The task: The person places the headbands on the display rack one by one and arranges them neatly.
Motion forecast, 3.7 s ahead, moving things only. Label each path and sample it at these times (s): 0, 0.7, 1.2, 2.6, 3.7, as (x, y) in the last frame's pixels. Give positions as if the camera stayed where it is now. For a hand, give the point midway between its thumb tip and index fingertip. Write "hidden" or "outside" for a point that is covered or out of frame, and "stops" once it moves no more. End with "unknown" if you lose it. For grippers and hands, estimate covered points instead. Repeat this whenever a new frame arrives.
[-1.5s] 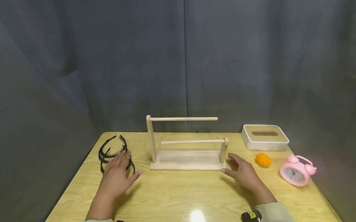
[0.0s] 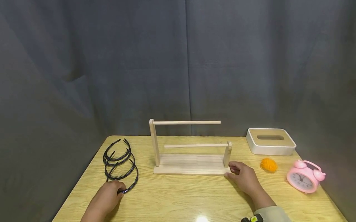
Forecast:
dark blue toothed headband: (123, 178) (119, 164) (116, 162) (158, 148) (200, 121)
left hand: (128, 189) (124, 170) (119, 165) (147, 151) (192, 113)

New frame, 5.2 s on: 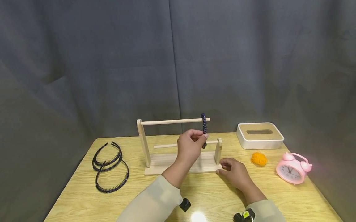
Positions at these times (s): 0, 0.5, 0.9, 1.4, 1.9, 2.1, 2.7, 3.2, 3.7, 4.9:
dark blue toothed headband: (112, 176) (112, 176) (112, 176) (112, 176) (112, 176) (112, 176) (113, 176) (114, 176) (111, 174) (162, 131)
left hand: (205, 133) (205, 133) (205, 133) (204, 136) (181, 161) (155, 170) (120, 184) (118, 187) (119, 184) (155, 133)

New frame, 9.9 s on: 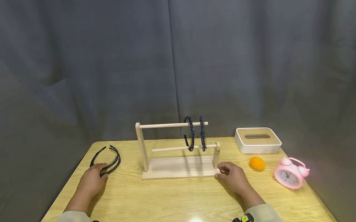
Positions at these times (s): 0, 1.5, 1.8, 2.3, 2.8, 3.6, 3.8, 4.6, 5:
dark blue toothed headband: (106, 163) (98, 153) (93, 134) (119, 124) (157, 126) (171, 137) (171, 138) stops
left hand: (113, 166) (105, 157) (96, 143) (114, 136) (151, 126) (170, 135) (171, 137) (170, 135) (173, 135)

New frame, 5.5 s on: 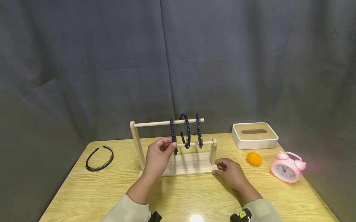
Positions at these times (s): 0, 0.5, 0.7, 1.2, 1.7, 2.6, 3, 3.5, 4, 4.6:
dark blue toothed headband: (100, 158) (100, 158) (100, 158) (100, 158) (100, 158) (100, 159) (98, 156) (100, 145) (133, 129) (148, 132)
left hand: (177, 141) (175, 140) (176, 141) (174, 141) (149, 146) (110, 164) (108, 159) (97, 148) (131, 124) (146, 123)

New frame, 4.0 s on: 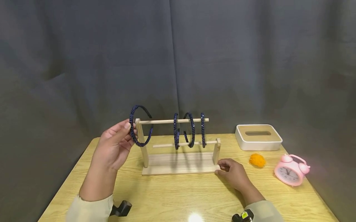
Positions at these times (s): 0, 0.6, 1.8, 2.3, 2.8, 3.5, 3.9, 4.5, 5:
dark blue toothed headband: (141, 126) (154, 130) (159, 136) stops
left hand: (136, 122) (152, 121) (157, 125) (160, 132) (160, 133) (162, 136) (163, 137) (161, 132) (163, 134)

